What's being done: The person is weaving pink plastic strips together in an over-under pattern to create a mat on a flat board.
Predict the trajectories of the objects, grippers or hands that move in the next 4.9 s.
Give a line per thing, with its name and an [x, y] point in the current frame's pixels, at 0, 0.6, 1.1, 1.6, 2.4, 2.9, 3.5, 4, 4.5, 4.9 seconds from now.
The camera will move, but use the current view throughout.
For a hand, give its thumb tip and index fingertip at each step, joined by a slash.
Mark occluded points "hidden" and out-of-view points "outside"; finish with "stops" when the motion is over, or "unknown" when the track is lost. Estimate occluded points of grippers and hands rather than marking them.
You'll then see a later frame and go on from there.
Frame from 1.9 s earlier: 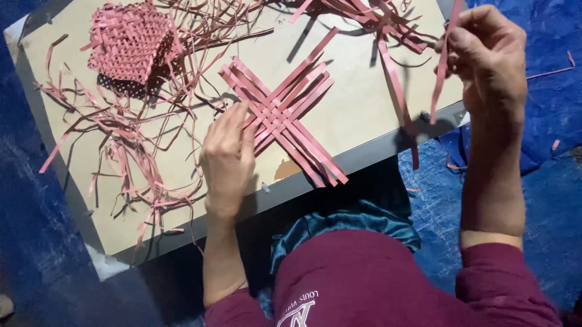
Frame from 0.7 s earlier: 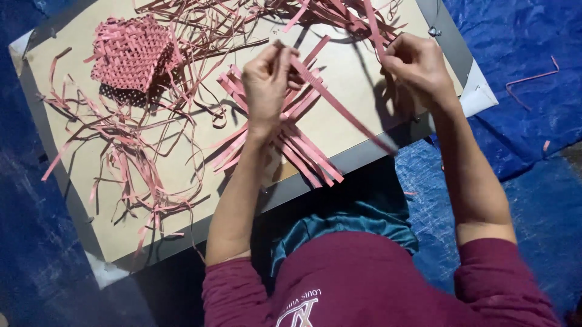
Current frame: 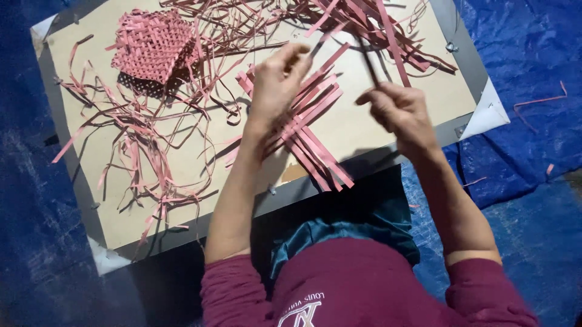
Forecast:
cross-shaped pink woven mat: [289, 125] [295, 115] [309, 115] [308, 113] [309, 113] [311, 112] [305, 112] [306, 113] [305, 116] [305, 119]
long pink plastic strip: [375, 82] [391, 71] [357, 53] [351, 56] [336, 78] [332, 84] [320, 99] [319, 107] [317, 106] [317, 111]
left hand: [307, 62]/[310, 52] [302, 71]/[304, 53] [308, 64]/[315, 42] [301, 73]/[309, 68] [324, 81]/[318, 59] [310, 74]/[305, 50] [314, 126]/[295, 75] [311, 129]/[294, 86] [312, 131]/[288, 104] [313, 127]/[291, 94]
right hand: [370, 96]/[359, 102] [376, 76]/[365, 71] [335, 58]/[338, 54] [338, 64]/[336, 64] [339, 56]/[341, 69] [328, 80]/[344, 82] [322, 96]/[320, 93] [326, 129]/[325, 100] [324, 128]/[322, 102] [325, 130]/[324, 105]

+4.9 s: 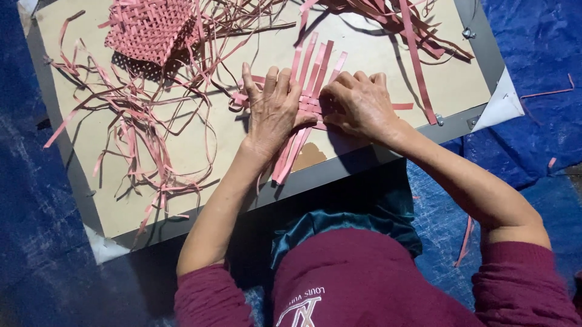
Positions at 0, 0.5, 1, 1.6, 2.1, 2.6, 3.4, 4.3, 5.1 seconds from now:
cross-shaped pink woven mat: [308, 109] [313, 115] [294, 109] [296, 111] [298, 109] [297, 110] [301, 113] stops
left hand: [316, 118]/[294, 83] [293, 109]/[302, 97] [283, 131]/[279, 111] [280, 130]/[284, 116] [275, 128]/[281, 125] [296, 128]/[283, 94] [299, 127]/[289, 96] [301, 125]/[289, 96] [299, 136]/[291, 102]
right hand: [328, 121]/[327, 95] [344, 103]/[344, 80] [329, 124]/[305, 81] [330, 125]/[304, 91] [327, 112]/[308, 96] [326, 97]/[314, 77] [288, 77]/[300, 80] [289, 77]/[296, 73] [326, 126]/[322, 110]

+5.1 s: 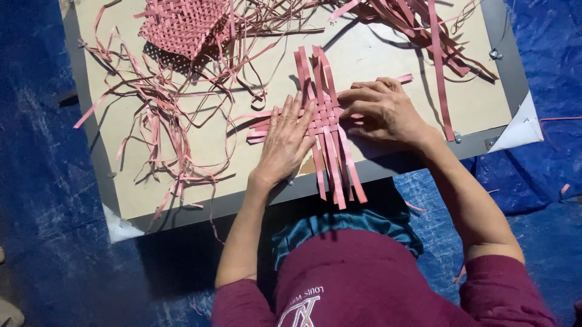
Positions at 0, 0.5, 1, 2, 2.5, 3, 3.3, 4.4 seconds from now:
left hand: [317, 138]/[314, 104] [330, 155]/[317, 132] [326, 166]/[320, 144] [327, 170]/[325, 151] [324, 168]/[335, 157] [332, 168]/[338, 155] stops

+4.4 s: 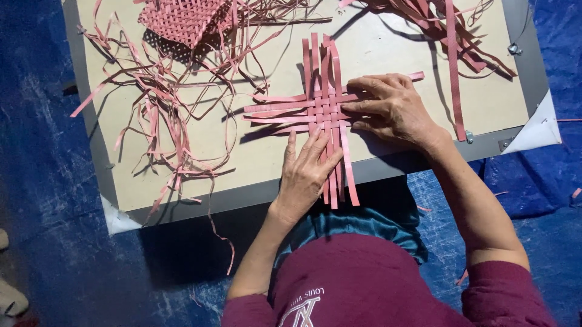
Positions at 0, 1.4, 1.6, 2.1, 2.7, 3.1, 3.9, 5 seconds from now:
long pink plastic strip: [454, 71] [454, 71] [454, 71] [454, 71] [454, 71] [454, 71] [453, 64] [421, 60]
left hand: [333, 163]/[339, 152] [237, 79]/[237, 69] [253, 96]/[259, 78] [316, 131]/[307, 98] [313, 132]/[308, 100] [308, 132]/[312, 105] [304, 132]/[312, 103] [300, 86]/[297, 53]
right hand: [353, 126]/[347, 108] [353, 128]/[341, 106] [352, 126]/[344, 107] [352, 126]/[345, 108] [354, 125]/[348, 110] [357, 124]/[353, 112] [428, 53]/[439, 49] [416, 57]/[406, 45]

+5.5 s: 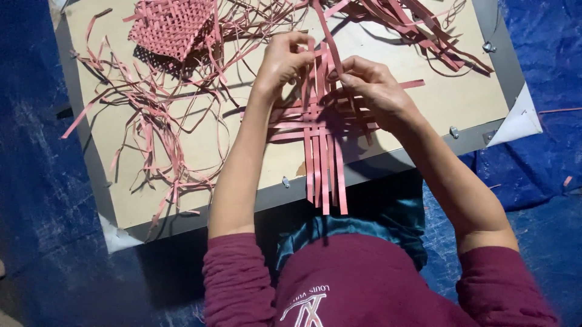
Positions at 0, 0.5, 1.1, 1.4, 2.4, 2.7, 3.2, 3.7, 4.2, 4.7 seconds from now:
long pink plastic strip: [341, 73] [338, 78] [332, 77] [333, 90] [329, 91] [326, 92] [326, 93] [325, 95] [325, 95] [332, 91]
left hand: [314, 57]/[316, 42] [298, 89]/[302, 87] [316, 121]/[296, 85] [304, 123]/[309, 91] [309, 127]/[314, 104] [311, 120]/[308, 90] [310, 119]/[307, 92] [304, 122]/[309, 92] [320, 116]/[309, 88] [328, 104]/[330, 89]
right hand: [338, 76]/[335, 81] [335, 81]/[333, 86] [337, 81]/[328, 71] [327, 81]/[326, 84] [321, 77]/[316, 83] [334, 88]/[332, 79] [338, 87]/[329, 88] [336, 90]/[331, 91] [338, 94]/[328, 89] [362, 76]/[346, 73]

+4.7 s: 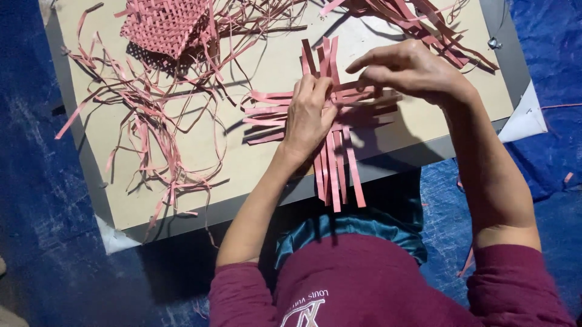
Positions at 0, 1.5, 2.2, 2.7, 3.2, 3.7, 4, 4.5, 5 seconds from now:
left hand: [327, 103]/[329, 88] [326, 89]/[322, 82] [323, 104]/[319, 84] [324, 106]/[320, 87] [320, 108]/[320, 92] [320, 136]/[312, 98] [313, 129]/[311, 98] [306, 136]/[296, 91] [305, 136]/[294, 95]
right hand: [363, 76]/[347, 72] [325, 111]/[330, 117] [340, 97]/[337, 80] [337, 97]/[336, 85] [339, 96]/[337, 90] [343, 121]/[339, 87] [341, 121]/[340, 88] [370, 125]/[369, 79] [376, 134]/[366, 78]

